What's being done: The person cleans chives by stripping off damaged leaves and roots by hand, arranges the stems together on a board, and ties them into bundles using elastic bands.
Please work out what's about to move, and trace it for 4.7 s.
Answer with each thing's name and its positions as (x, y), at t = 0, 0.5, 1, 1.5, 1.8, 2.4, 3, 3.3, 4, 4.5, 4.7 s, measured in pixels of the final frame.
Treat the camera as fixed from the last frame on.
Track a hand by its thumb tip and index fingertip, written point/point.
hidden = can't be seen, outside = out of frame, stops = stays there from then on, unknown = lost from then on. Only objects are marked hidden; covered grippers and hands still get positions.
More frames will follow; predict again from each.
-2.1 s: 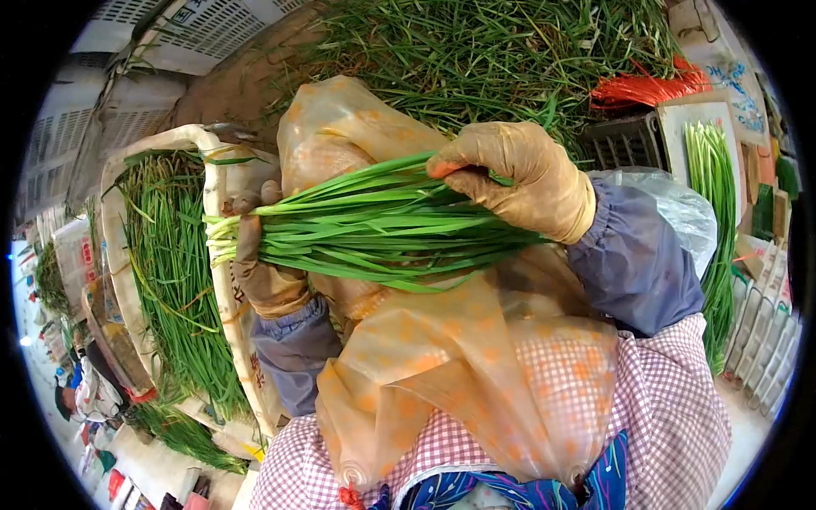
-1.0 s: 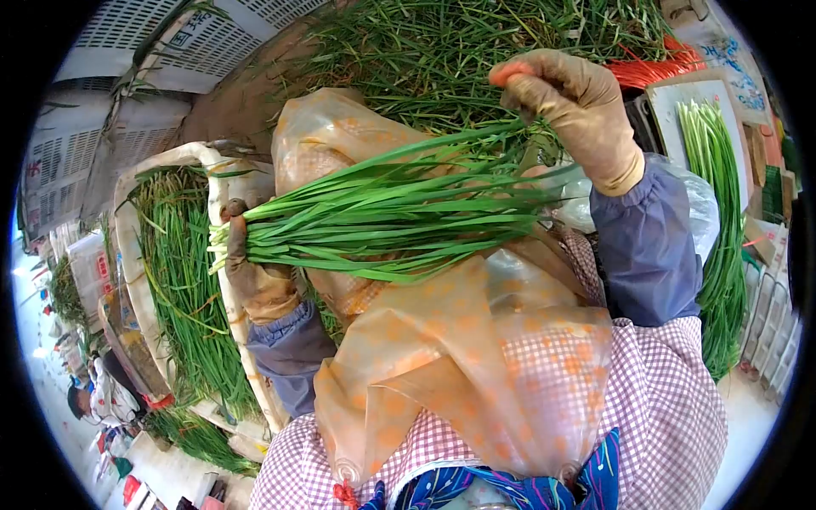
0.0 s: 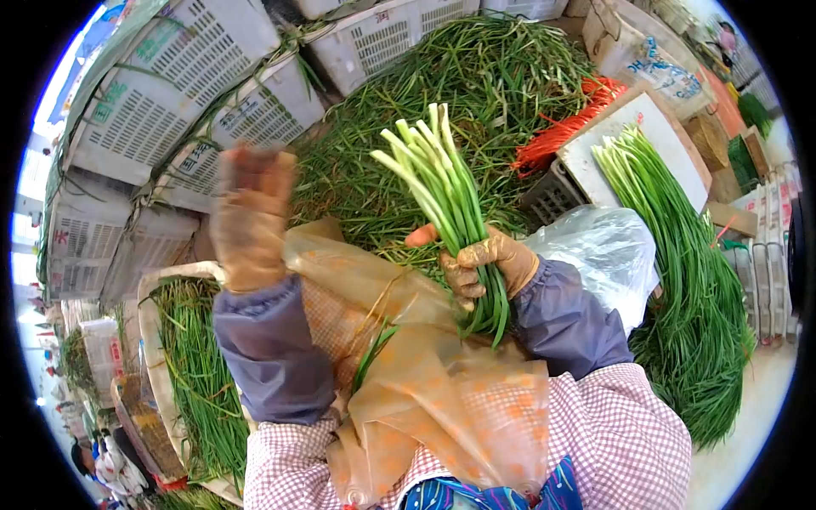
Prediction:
small handful of green chives: (462, 229) (441, 244) (475, 255) (516, 242) (669, 241) (662, 206) hidden hidden hidden hidden hidden
large bundle of green chives: (673, 236) (673, 236) (673, 236) (673, 236) (673, 236) (673, 236) (666, 209) stops
red elastic band: hidden hidden hidden (642, 127) (642, 127) (642, 127) (642, 127) (642, 127) (642, 127) (642, 127) (628, 225)
left hand: (234, 169)/(245, 152) (430, 189)/(438, 160) (450, 203)/(454, 174) (508, 144)/(515, 129) (367, 53)/(377, 48) (622, 183)/(611, 188) (635, 165)/(628, 167) (637, 173)/(621, 181) (645, 201)/(647, 192) (645, 191)/(673, 186) (647, 187)/(673, 183)
right hand: (463, 260)/(417, 242) (445, 274)/(409, 267) (384, 191)/(367, 158) (494, 275)/(458, 236) (663, 274)/(650, 268) (639, 211)/(669, 175) (644, 214)/(675, 174) (641, 222)/(671, 175) (650, 217)/(673, 173) (658, 236)/(659, 223) (641, 235)/(643, 230)

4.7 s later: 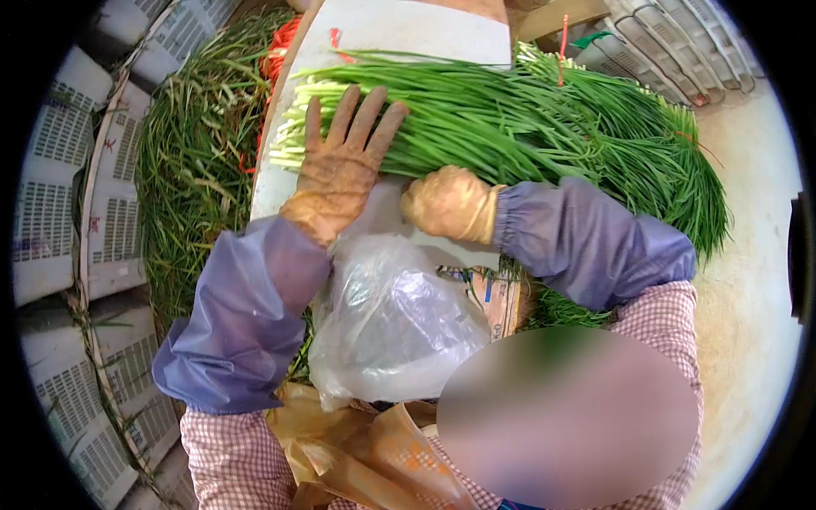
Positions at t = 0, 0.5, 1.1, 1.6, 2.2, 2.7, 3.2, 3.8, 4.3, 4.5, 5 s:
large bundle of green chives: (433, 121) (443, 93) (410, 121) (403, 107) (394, 102) (402, 138) (390, 130) (367, 201) (410, 196) (416, 197) (429, 194)
red elastic band: (411, 186) (379, 146) (396, 210) (375, 179) (385, 165) (378, 200) (386, 202) (388, 175) (378, 137) (377, 139) (375, 149)
left hand: (370, 152)/(401, 105) (391, 168)/(397, 135) (386, 158)/(403, 138) (360, 164)/(389, 139) (386, 173)/(384, 161) (380, 198)/(380, 188) (371, 205)/(377, 193) (361, 185)/(361, 180) (374, 156)/(368, 157) (377, 152)/(370, 159) (374, 150)/(362, 163)
right hand: (421, 209)/(419, 198) (381, 147)/(385, 136) (405, 66)/(399, 65) (389, 195)/(394, 189) (368, 58)/(371, 61) (378, 89)/(387, 90) (394, 66)/(399, 65) (365, 136)/(359, 130) (378, 135)/(375, 133) (382, 128)/(380, 130) (381, 127)/(380, 130)

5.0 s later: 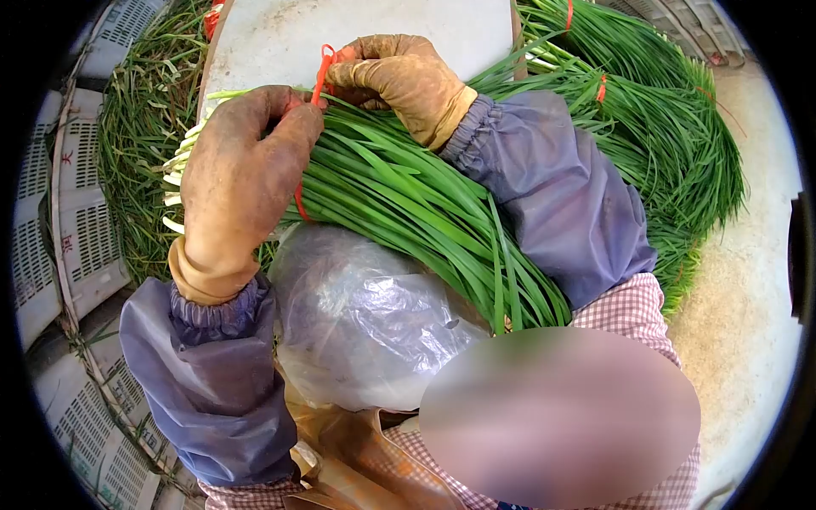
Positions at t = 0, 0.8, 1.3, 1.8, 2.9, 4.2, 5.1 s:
large bundle of green chives: (383, 178) (369, 179) (354, 122) (374, 62) outside (343, 107) (368, 92)
red elastic band: (315, 102) (298, 96) (218, 145) (314, 127) hidden (345, 120) (317, 147)
left hand: (308, 106)/(300, 125) (301, 112)/(290, 110) (291, 122)/(253, 55) (285, 117)/(255, 37) (234, 224)/(117, 108) (161, 201)/(156, 189) (142, 223)/(124, 179)
right hand: (327, 70)/(327, 75) (301, 73)/(307, 66) (212, 75)/(219, 71) (346, 186)/(353, 193) (388, 62)/(367, 25) (351, 206)/(352, 204) (375, 219)/(388, 218)

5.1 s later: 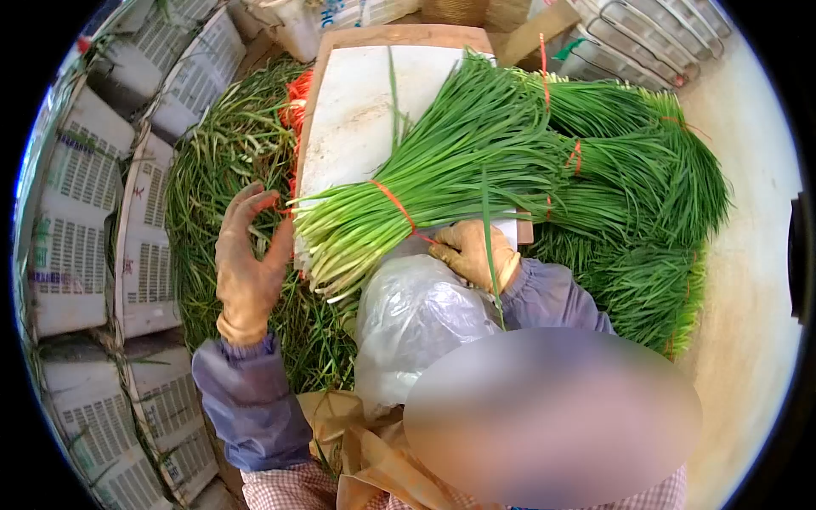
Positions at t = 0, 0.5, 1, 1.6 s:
large bundle of green chives: (427, 176) (462, 123) (452, 145) (247, 265)
red elastic band: (399, 208) (403, 180) (401, 204) (203, 361)
left hand: (294, 229)/(283, 200) (401, 205)/(378, 154) (413, 208)/(378, 164) (239, 377)/(225, 345)
right hand: (435, 252)/(442, 254) (396, 166)/(400, 188) (423, 253)/(422, 251) (360, 304)/(360, 265)

